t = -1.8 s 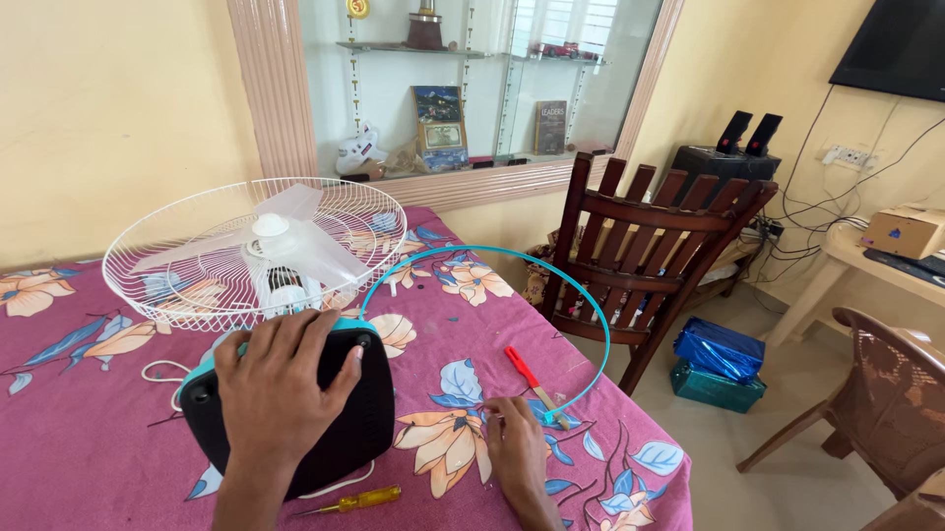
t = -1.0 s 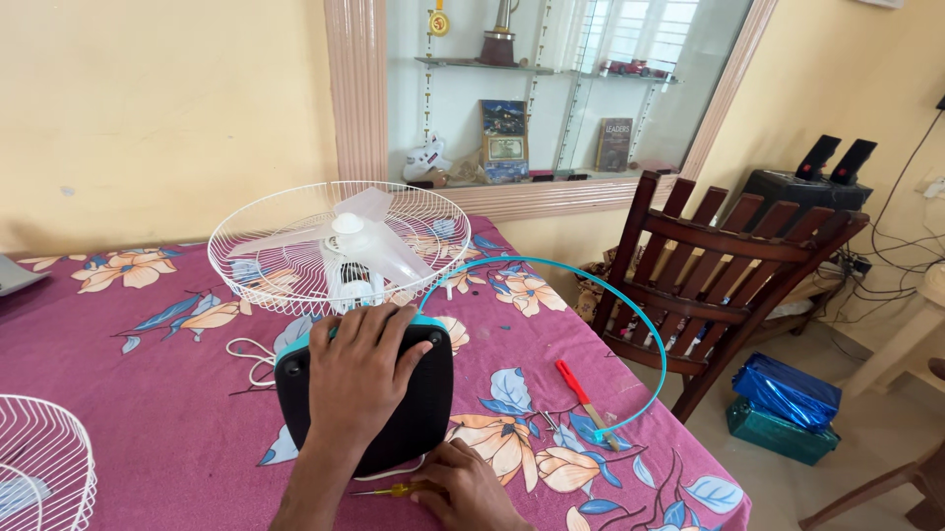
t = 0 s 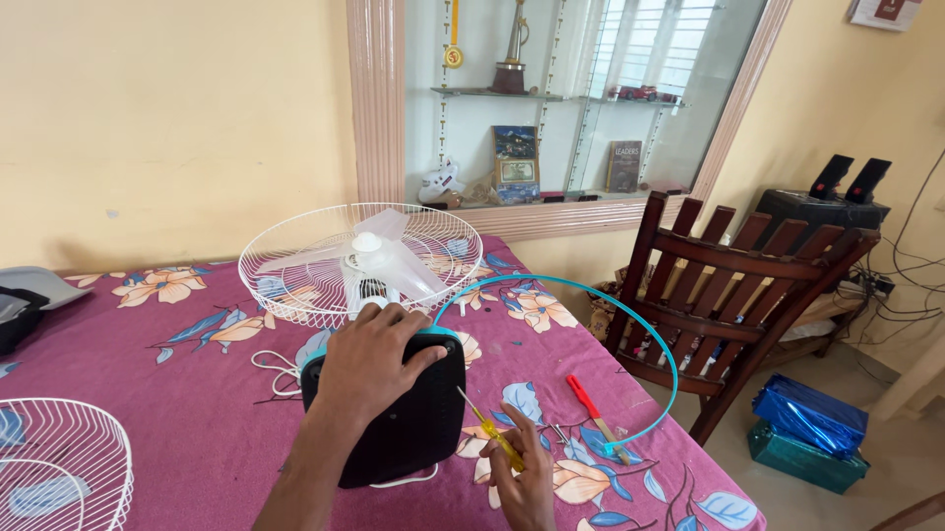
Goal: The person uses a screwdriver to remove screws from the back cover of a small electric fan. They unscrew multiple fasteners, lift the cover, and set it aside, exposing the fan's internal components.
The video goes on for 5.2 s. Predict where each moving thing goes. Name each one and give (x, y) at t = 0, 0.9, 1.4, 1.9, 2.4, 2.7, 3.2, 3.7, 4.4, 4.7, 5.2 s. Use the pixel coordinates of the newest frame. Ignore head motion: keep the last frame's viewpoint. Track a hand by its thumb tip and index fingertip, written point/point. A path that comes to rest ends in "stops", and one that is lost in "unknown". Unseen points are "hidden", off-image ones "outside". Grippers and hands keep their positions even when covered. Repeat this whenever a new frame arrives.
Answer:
yellow-handled screwdriver: (493, 432) (479, 402) (474, 400) (474, 399) (467, 396) (469, 393) (466, 395) (486, 397) (467, 375) (464, 374) (466, 388)
right hand: (495, 445)/(502, 407) (477, 410)/(478, 384) (474, 403)/(471, 380) (474, 401)/(467, 377) (461, 399)/(465, 377) (462, 387)/(461, 378) (484, 386)/(460, 382) (487, 407)/(481, 382) (477, 406)/(471, 374) (477, 404)/(470, 373) (483, 391)/(464, 379)

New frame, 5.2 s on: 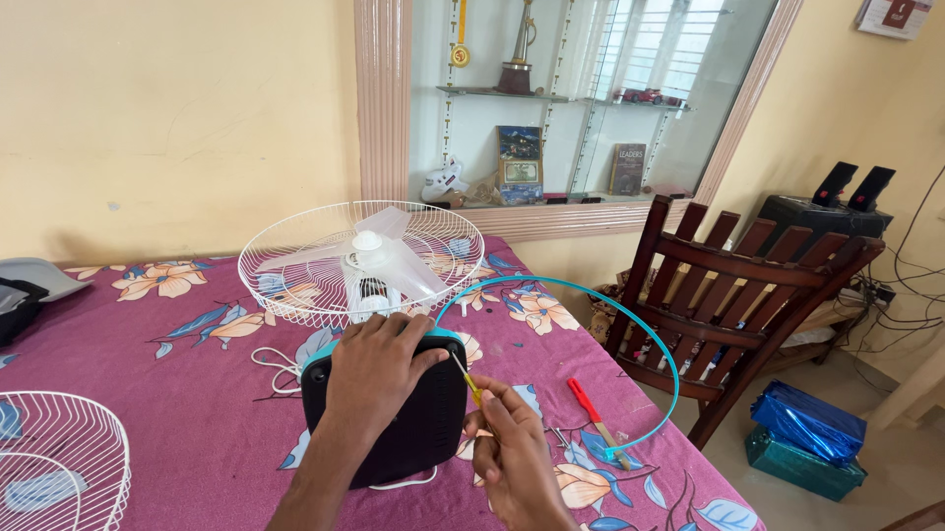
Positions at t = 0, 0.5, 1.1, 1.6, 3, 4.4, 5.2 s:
yellow-handled screwdriver: (475, 394) (487, 412) (482, 401) (482, 400) (476, 386) (480, 395) (472, 393)
right hand: (489, 396)/(471, 383) (497, 404)/(486, 404) (479, 410)/(480, 383) (480, 409)/(479, 381) (482, 390)/(475, 384) (481, 411)/(478, 383) (478, 402)/(468, 383)

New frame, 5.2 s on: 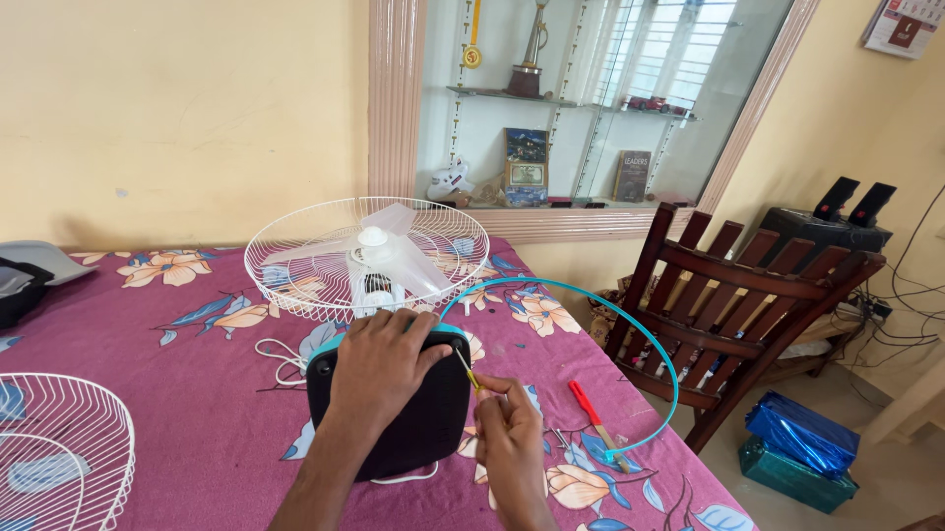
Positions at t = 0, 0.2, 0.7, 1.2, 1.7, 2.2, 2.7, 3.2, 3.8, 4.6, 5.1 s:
yellow-handled screwdriver: (477, 388) (475, 397) (499, 398) (481, 387) (481, 379) (481, 386) (480, 398) (506, 406) (488, 395) (479, 385) (484, 400)
right hand: (482, 397)/(473, 379) (492, 402)/(471, 383) (495, 402)/(492, 379) (485, 411)/(481, 381) (490, 407)/(483, 378) (484, 392)/(479, 375) (498, 402)/(474, 391) (494, 407)/(497, 386) (485, 404)/(487, 381) (481, 401)/(482, 378) (500, 398)/(489, 407)

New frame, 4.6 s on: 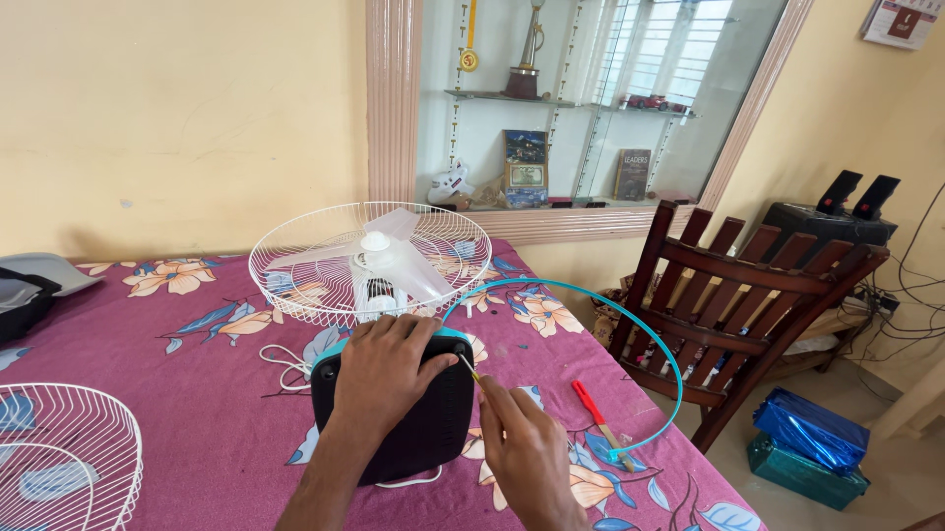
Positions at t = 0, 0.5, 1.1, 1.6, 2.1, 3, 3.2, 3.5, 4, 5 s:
yellow-handled screwdriver: (481, 386) (487, 401) (514, 407) (491, 399) (479, 394) (502, 400) (491, 399) (491, 396) (484, 388) (494, 414)
right hand: (483, 403)/(485, 379) (503, 399)/(493, 408) (502, 410)/(507, 391) (487, 404)/(489, 384) (485, 396)/(471, 389) (502, 412)/(503, 391) (490, 414)/(491, 389) (492, 409)/(491, 382) (490, 401)/(489, 391) (508, 420)/(489, 413)

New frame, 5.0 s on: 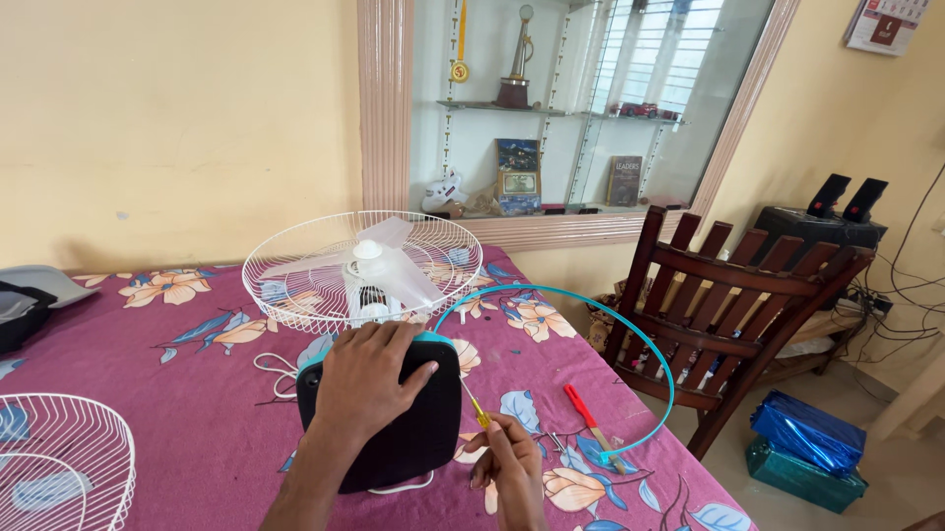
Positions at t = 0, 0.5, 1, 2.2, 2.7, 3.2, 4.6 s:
yellow-handled screwdriver: (483, 417) (529, 442) (531, 440) (510, 457) stops
small black rubber foot with screw: hidden hidden hidden (455, 464) (450, 462) (448, 458) (454, 442)
left hand: (432, 367)/(416, 326) (431, 385)/(429, 362) (468, 498)/(485, 467) (451, 459)/(453, 455) (445, 459)/(450, 452) (442, 456)/(445, 447) (443, 447)/(449, 442)
right hand: (497, 424)/(479, 417) (517, 450)/(519, 436) (511, 464)/(518, 453) (478, 492)/(478, 484) (478, 488)/(476, 478) (502, 470)/(502, 452) (460, 449)/(465, 445)

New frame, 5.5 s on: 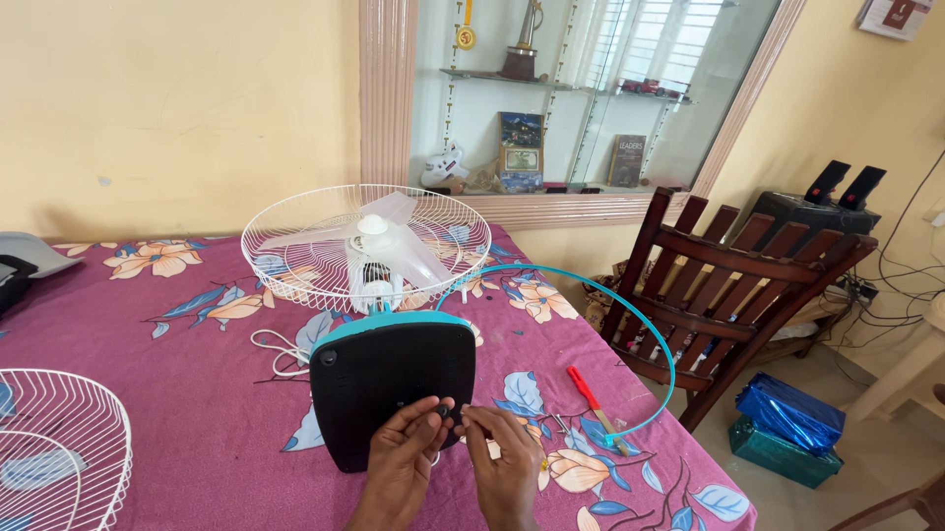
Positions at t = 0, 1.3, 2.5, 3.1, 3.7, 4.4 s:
left hand: (431, 419)/(434, 401) (436, 420)/(442, 407) (433, 420)/(443, 409) (443, 411)/(448, 419) (440, 395)/(441, 409) (435, 391)/(436, 400)
right hand: (470, 422)/(465, 410) (452, 419)/(451, 413) (454, 424)/(454, 419) (460, 417)/(457, 414) (459, 410)/(451, 400) (445, 402)/(445, 399)

